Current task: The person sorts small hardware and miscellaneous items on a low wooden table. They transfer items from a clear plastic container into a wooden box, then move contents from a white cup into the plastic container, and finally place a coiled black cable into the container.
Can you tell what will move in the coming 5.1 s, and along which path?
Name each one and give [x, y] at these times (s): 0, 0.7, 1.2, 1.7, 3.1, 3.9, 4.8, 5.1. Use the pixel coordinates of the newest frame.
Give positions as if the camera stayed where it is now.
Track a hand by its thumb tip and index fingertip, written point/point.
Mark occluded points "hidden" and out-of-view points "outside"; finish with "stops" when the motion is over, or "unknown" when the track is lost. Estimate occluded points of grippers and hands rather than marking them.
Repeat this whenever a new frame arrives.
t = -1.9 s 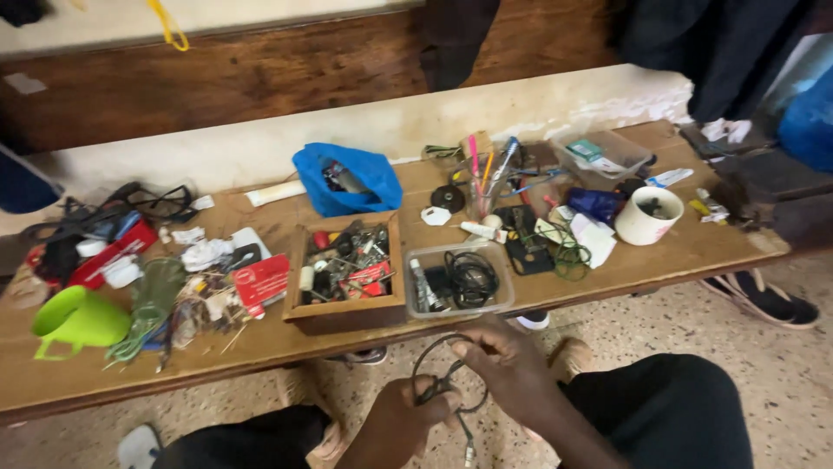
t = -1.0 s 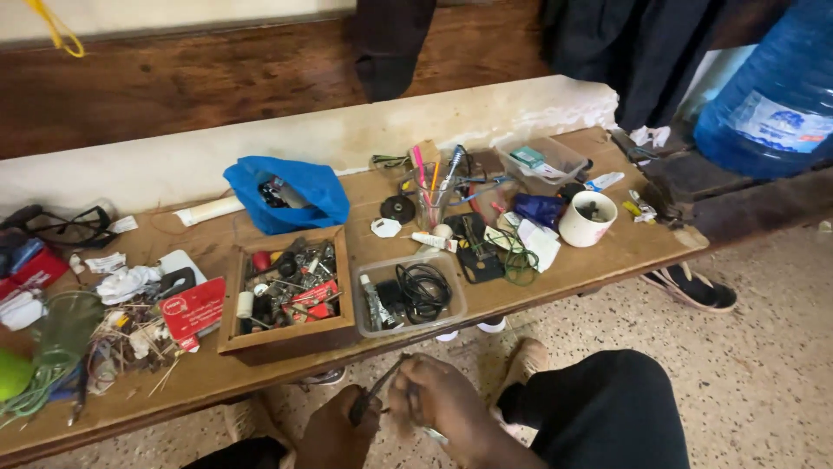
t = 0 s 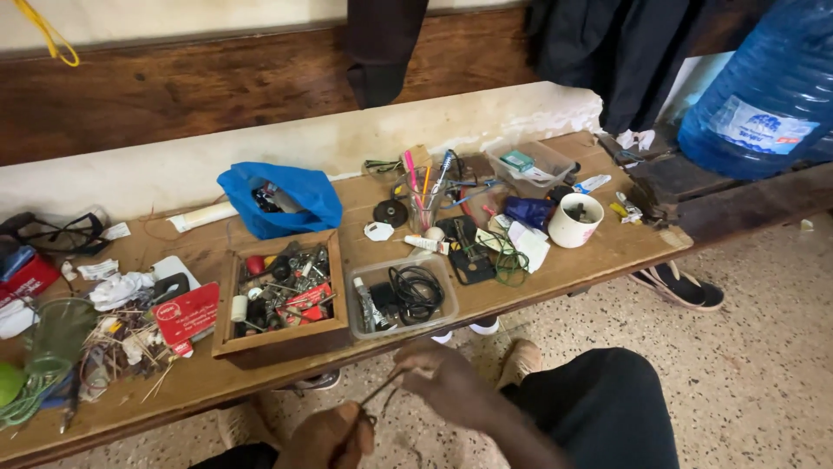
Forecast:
black cable: [376, 397] [377, 400] [350, 409] [364, 396] [385, 388] [379, 350] [425, 290] [423, 303]
left hand: [347, 409]/[370, 442] [382, 417]/[371, 392] [333, 391]/[350, 374] [349, 388]/[381, 384] [377, 385]/[385, 380] [399, 376]/[394, 361] [429, 313]/[421, 290] [420, 303]/[415, 279]
right hand: [400, 376]/[394, 383] [394, 376]/[385, 382] [352, 436]/[341, 433] [366, 402]/[339, 426] [385, 395]/[381, 393] [398, 362]/[382, 362] [441, 288]/[437, 280] [440, 303]/[434, 297]

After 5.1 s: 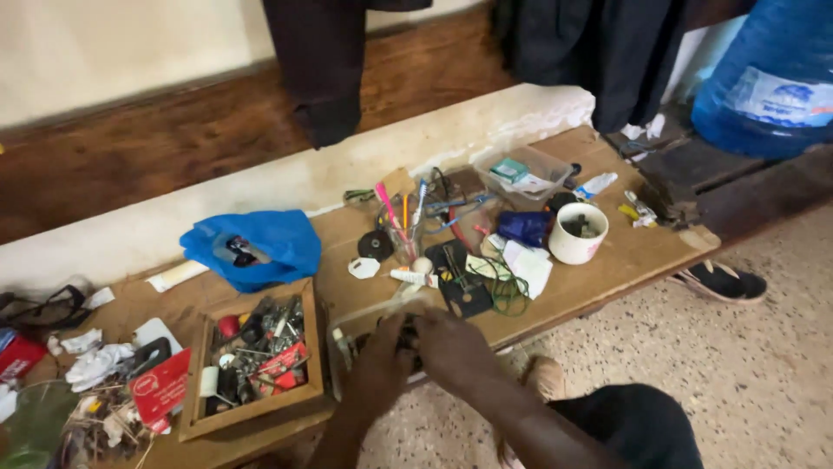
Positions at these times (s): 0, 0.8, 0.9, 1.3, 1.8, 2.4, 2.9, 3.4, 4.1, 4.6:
black cable: [409, 336] [405, 332] [410, 332] [412, 332] [411, 334] [407, 331] [405, 337] [408, 329] [408, 329] [426, 343]
small white ball: [422, 266] [422, 266] [422, 266] [418, 258] [409, 203] [406, 230] stops
white paper slip: [527, 267] [527, 267] [527, 267] [527, 267] [527, 267] [527, 267] [527, 263] [535, 245] [452, 298] [452, 298]
small pale card: [483, 266] [483, 266] [483, 266] [483, 266] [483, 266] [483, 266] [483, 266] [483, 266] [476, 267] [478, 239]
left hand: [404, 337]/[399, 308] [409, 379]/[394, 346] [411, 391]/[402, 356] [421, 385]/[413, 344] [413, 388]/[409, 340] [400, 356]/[400, 346] [392, 369]/[397, 345] [406, 351]/[396, 339] [404, 374]/[405, 348] [424, 380]/[416, 347]
right hand: [426, 335]/[420, 328] [443, 272]/[437, 268] [433, 266]/[426, 264] [406, 261]/[422, 246] [397, 219]/[407, 192] [495, 276]/[498, 278] [539, 258]/[537, 246] [548, 251]/[561, 251] [478, 257]/[475, 260] [488, 237]/[485, 234]

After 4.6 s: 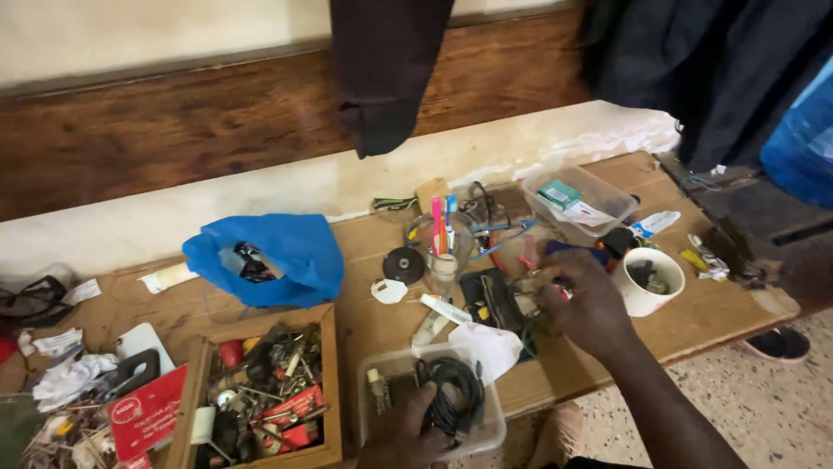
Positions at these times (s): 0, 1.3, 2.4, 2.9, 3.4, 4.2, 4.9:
black cable: [450, 393] [441, 378] [445, 372] stops
small pale card: [531, 289] [591, 297] [585, 207] [602, 219] outside outside hidden
clear plastic container with green packet: [578, 203] [578, 203] [575, 193] [594, 206] outside outside outside
left hand: [447, 442]/[440, 399] [458, 423]/[460, 408] unknown
right hand: [543, 288]/[540, 285] [593, 282]/[574, 254] [561, 227]/[574, 216] [611, 258]/[617, 256] outside outside outside

